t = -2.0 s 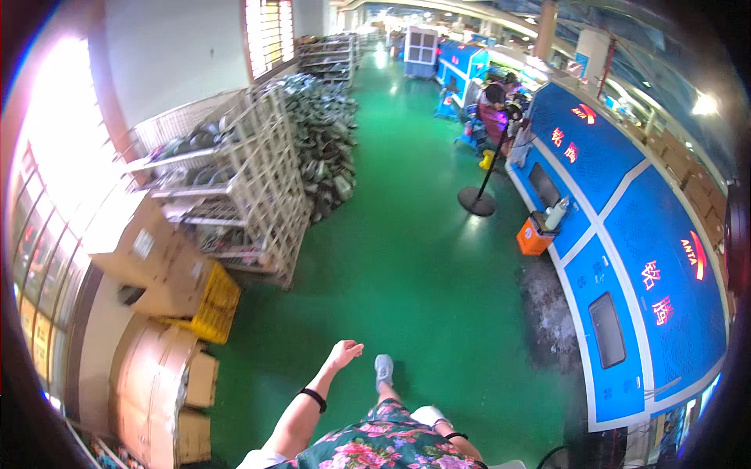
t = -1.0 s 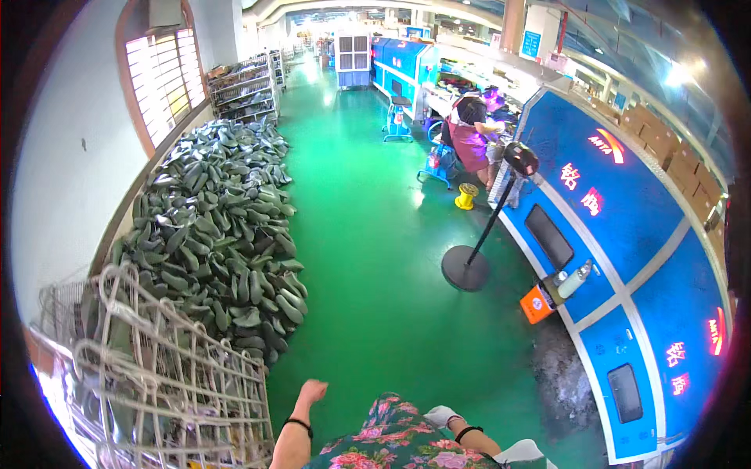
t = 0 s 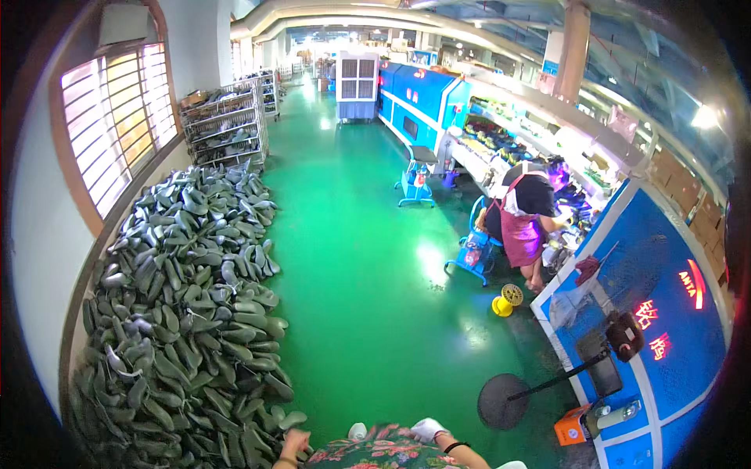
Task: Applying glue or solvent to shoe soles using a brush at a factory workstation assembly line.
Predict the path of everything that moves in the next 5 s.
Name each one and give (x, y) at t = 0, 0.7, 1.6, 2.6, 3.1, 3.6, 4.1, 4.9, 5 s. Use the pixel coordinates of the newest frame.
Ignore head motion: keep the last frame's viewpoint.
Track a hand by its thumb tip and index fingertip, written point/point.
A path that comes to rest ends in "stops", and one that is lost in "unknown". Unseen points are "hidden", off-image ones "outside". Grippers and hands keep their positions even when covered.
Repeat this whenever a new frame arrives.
left hand: (314, 432)/(308, 439) (323, 321)/(317, 326) (389, 191)/(385, 195) (435, 158)/(433, 160) (465, 147)/(464, 150) (520, 116)/(522, 117) (532, 126)/(537, 127) (545, 135)/(551, 137) (544, 134)/(550, 135)
right hand: (410, 435)/(413, 437) (405, 312)/(408, 319) (417, 219)/(421, 225) (451, 185)/(451, 189) (469, 163)/(467, 168) (479, 146)/(475, 148) (489, 156)/(486, 153) (489, 162)/(491, 159) (490, 158)/(492, 157)

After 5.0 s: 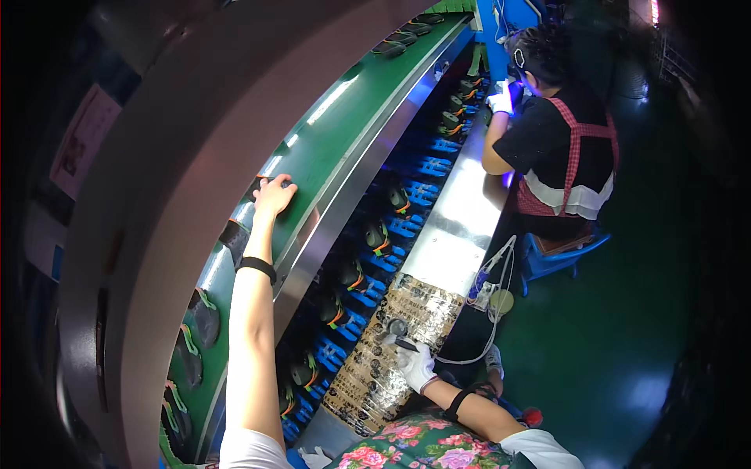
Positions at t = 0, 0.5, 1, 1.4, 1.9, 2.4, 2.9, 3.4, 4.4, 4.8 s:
glue brush with black handle and feed tube: (402, 342) (401, 343) (394, 356) (399, 335) (417, 289) (431, 262) (431, 274) (416, 282) (285, 374) (262, 355)
black shoe sole with orange and green trim: (265, 184) (264, 191) (276, 194) (267, 202) (256, 212) stops
black shoe sole with orange and green trim: (388, 49) (388, 49) (388, 49) (388, 49) (388, 49) (389, 45) (366, 81) (296, 260) (381, 399) (345, 367)
left hand: (293, 189)/(289, 178) (288, 194)/(281, 182) (290, 195)/(285, 184) (323, 168)/(313, 152) (399, 86)/(385, 68) (389, 66)/(384, 53) (354, 116)/(349, 112) (238, 292)/(227, 294) (350, 400)/(392, 375) (312, 384)/(341, 335)
right hand: (417, 341)/(404, 341) (409, 342)/(407, 336) (395, 353)/(403, 349) (397, 350)/(394, 342) (394, 324)/(388, 321) (410, 281)/(404, 280) (405, 309)/(400, 307) (413, 314)/(410, 308) (346, 367)/(335, 356) (339, 351)/(327, 338)

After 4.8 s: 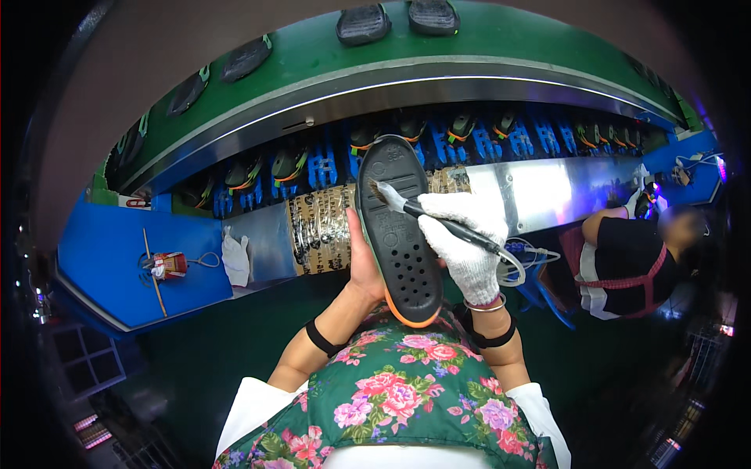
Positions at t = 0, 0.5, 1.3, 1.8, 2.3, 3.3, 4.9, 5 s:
glue brush with black handle and feed tube: (432, 215) (454, 209) (446, 204) (418, 235) (448, 207) (440, 231) (462, 259) (458, 266)
black shoe sole with orange and green trim: (399, 230) (422, 235) (422, 234) (415, 215) (412, 219) (409, 193) (409, 175) (412, 175)
left hand: (339, 209)/(413, 196) (360, 216)/(434, 203) (370, 219)/(434, 204) (371, 220)/(429, 211) (361, 201)/(420, 191) (348, 184)/(435, 196) (324, 184)/(437, 175) (331, 180)/(439, 189)
right hand: (424, 224)/(428, 205) (447, 213)/(449, 197) (448, 236)/(443, 206) (434, 262)/(426, 245) (454, 235)/(452, 215) (446, 259)/(443, 244) (464, 279)/(466, 265) (463, 282)/(465, 268)

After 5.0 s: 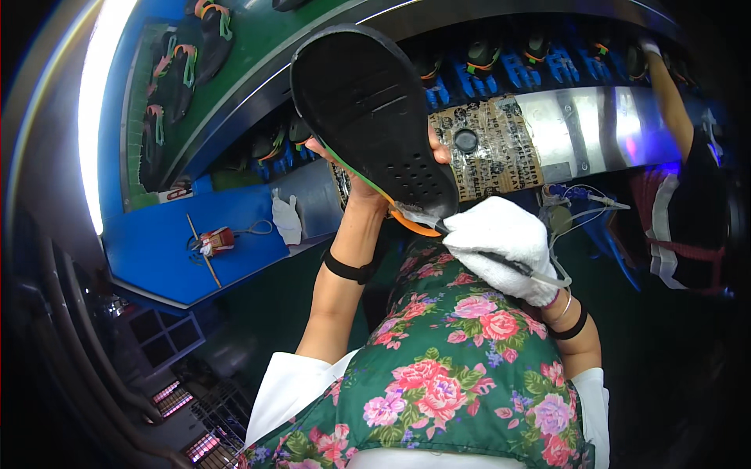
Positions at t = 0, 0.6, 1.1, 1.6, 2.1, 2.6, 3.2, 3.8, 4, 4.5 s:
glue brush with black handle and feed tube: (452, 232) (452, 236) (451, 231) (461, 234) (461, 234) (455, 231) (500, 176) (515, 191) (509, 180) (489, 173)
black shoe sole with orange and green trim: (373, 129) (373, 119) (383, 118) (392, 116) (448, 129) (472, 152) (455, 154) (461, 153) stops
left hand: (296, 152)/(422, 137) (294, 142)/(419, 123) (301, 140)/(427, 120) (308, 128)/(438, 124) (356, 92)/(478, 113) (435, 96)/(483, 136) (462, 163)/(483, 161) (412, 164)/(475, 144) (418, 152)/(500, 145) (428, 165)/(494, 163)
right hand: (461, 250)/(456, 236) (463, 257)/(449, 248) (462, 252)/(457, 246) (473, 248)/(473, 235) (478, 255)/(471, 244) (471, 258)/(459, 251) (505, 187)/(498, 173) (514, 208)/(516, 190) (510, 209)/(505, 190) (495, 218)/(487, 186)

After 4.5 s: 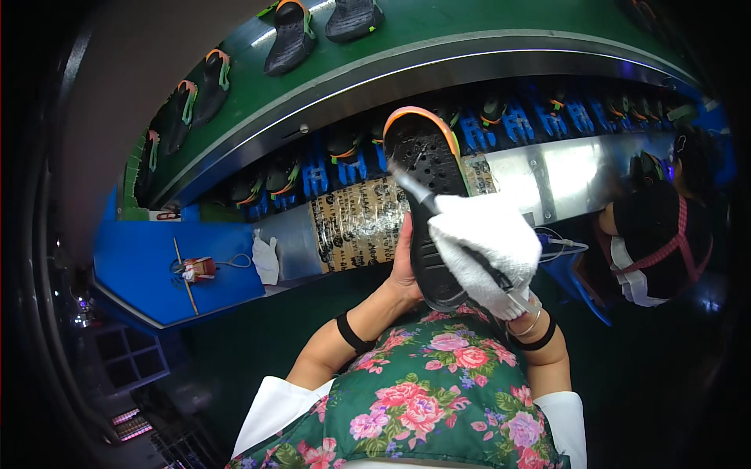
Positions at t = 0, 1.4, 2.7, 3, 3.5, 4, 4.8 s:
glue brush with black handle and feed tube: (444, 213) (460, 207) (461, 241) (462, 241) (449, 259) (447, 266) (460, 280)
black shoe sole with orange and green trim: (429, 205) (402, 156) (412, 155) (419, 154) (435, 161) (463, 164) (487, 206)
left hand: (397, 212)/(455, 211) (378, 163)/(442, 142) (370, 163)/(438, 137) (375, 164)/(446, 143) (382, 158)/(462, 153) (403, 153)/(456, 161) (456, 179)/(475, 193)
right hand: (449, 250)/(440, 223) (463, 234)/(464, 220) (468, 261)/(467, 252) (468, 260)/(467, 250) (453, 282)/(450, 273) (464, 296)/(449, 282) (479, 305)/(467, 295)

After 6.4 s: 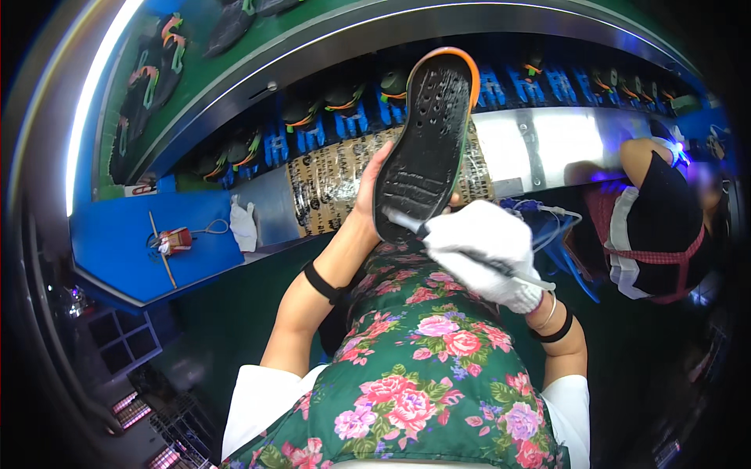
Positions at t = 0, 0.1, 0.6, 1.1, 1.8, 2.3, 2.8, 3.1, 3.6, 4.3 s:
glue brush with black handle and feed tube: (434, 237) (429, 220) (503, 228) (485, 215) (464, 200) (488, 169) (510, 164) (509, 153) (529, 154) (481, 151)
black shoe sole with orange and green trim: (428, 143) (424, 132) (407, 91) outside stops
black shoe sole with orange and green trim: hidden hidden hidden outside outside outside hidden outside (420, 11) (423, 191)
left hand: (389, 140)/(439, 139) (381, 128)/(438, 128) (343, 85)/(432, 85) outside outside (602, 15)/outside outside outside outside (382, 128)/(433, 144)
right hand: (445, 240)/(441, 228) (435, 242)/(436, 233) (515, 235)/(515, 217) (490, 216)/(490, 204) (468, 199)/(468, 192) (480, 159)/(478, 155) (505, 153)/(500, 149) (501, 142)/(496, 139) (523, 147)/(519, 138) (478, 159)/(478, 138)

